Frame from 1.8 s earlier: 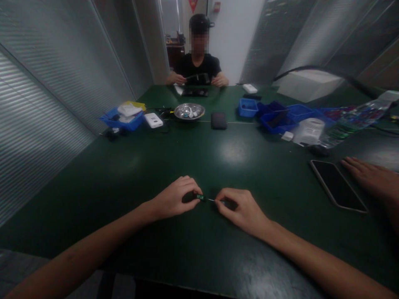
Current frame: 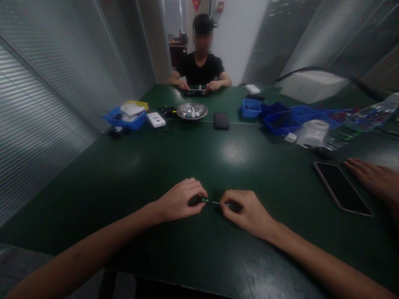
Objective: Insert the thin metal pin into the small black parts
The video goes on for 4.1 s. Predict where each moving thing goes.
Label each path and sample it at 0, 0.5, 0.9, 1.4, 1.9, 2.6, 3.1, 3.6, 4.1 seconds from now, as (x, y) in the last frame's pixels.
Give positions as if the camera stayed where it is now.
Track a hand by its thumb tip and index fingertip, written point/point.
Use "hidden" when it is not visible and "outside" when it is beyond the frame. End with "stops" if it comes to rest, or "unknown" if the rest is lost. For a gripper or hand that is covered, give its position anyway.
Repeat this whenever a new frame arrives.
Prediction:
small black oval part: (203, 199) (203, 201) (184, 189) (131, 155) stops
left hand: (204, 205)/(207, 202) (205, 207)/(208, 203) (176, 190)/(186, 187) (128, 159)/(128, 151) (122, 155)/(118, 152) (130, 156)/(129, 153) (130, 155)/(128, 151) (131, 155)/(128, 152) (133, 156)/(131, 150)

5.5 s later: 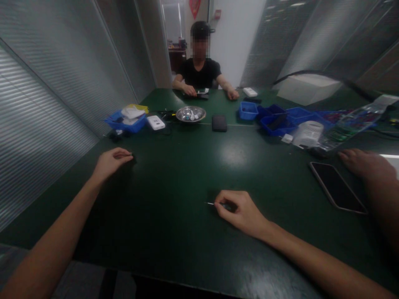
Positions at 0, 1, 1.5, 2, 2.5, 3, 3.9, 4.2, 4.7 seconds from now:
small black oval part: (132, 158) (181, 179) (202, 196) (204, 198) (202, 198) (203, 199) (201, 199) (190, 210) (148, 163)
left hand: (133, 158)/(130, 154) (177, 185)/(185, 177) (203, 201)/(208, 196) (206, 203)/(210, 199) (203, 203)/(208, 199) (204, 205)/(208, 201) (203, 205)/(208, 201) (188, 216)/(195, 212) (146, 170)/(150, 163)

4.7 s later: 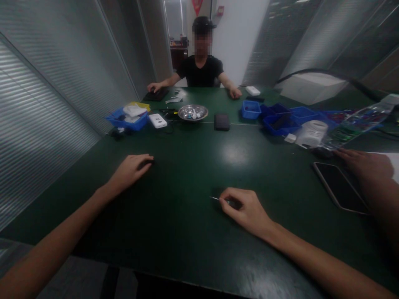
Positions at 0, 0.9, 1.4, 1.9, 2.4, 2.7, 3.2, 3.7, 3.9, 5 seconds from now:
small black oval part: (151, 161) (132, 155) (132, 155) (132, 154) (133, 155) (133, 155) (133, 155) (133, 155) (133, 155) (187, 178)
left hand: (149, 168)/(153, 161) (118, 156)/(118, 154) (119, 152)/(118, 151) (130, 153)/(128, 150) (132, 155)/(130, 151) (131, 155)/(130, 151) (131, 156)/(130, 153) (133, 155)/(130, 153) (132, 155)/(130, 152) (182, 180)/(186, 180)

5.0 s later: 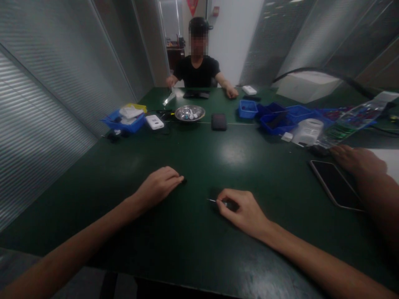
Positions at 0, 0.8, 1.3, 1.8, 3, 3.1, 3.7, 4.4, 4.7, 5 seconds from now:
small black oval part: (183, 180) (202, 195) (201, 195) (199, 196) (195, 207) (181, 185) (125, 156) stops
thin metal pin tool: (214, 201) (213, 199) (209, 198) (211, 199) (215, 192) (216, 193) (215, 195) stops
left hand: (178, 182)/(182, 182) (201, 200)/(206, 195) (202, 201)/(206, 197) (200, 202)/(203, 198) (188, 210)/(196, 205) (174, 193)/(182, 186) (122, 157)/(121, 153) (116, 155)/(113, 154) (120, 154)/(119, 150) (124, 155)/(124, 152)
right hand: (220, 203)/(219, 207) (219, 202)/(218, 205) (214, 201)/(213, 204) (217, 203)/(215, 206) (220, 194)/(219, 199) (220, 195)/(219, 199) (219, 197)/(218, 201) stops

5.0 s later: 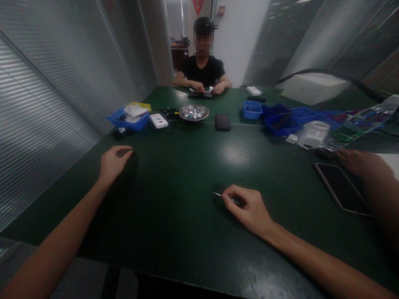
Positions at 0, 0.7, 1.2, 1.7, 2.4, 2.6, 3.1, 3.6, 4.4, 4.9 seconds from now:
small black oval part: (132, 154) (132, 154) (133, 154) (132, 154) (134, 155) (149, 157) (210, 192) stops
left hand: (131, 152)/(130, 149) (132, 153)/(130, 151) (132, 155)/(129, 151) (130, 153)/(129, 151) (133, 157)/(133, 157) (147, 161)/(149, 158) (213, 198)/(214, 194) (212, 200)/(215, 191) (210, 201)/(217, 192) (211, 202)/(218, 193)

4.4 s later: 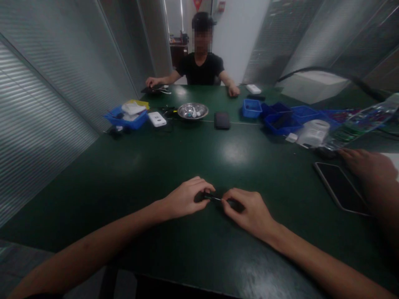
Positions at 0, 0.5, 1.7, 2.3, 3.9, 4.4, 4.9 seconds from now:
small black oval part: (209, 196) (209, 196) (132, 154) (132, 154) (132, 154) (134, 153) (136, 154)
left hand: (209, 202)/(216, 194) (209, 203)/(217, 194) (125, 156)/(121, 156) (122, 157)/(121, 154) unknown

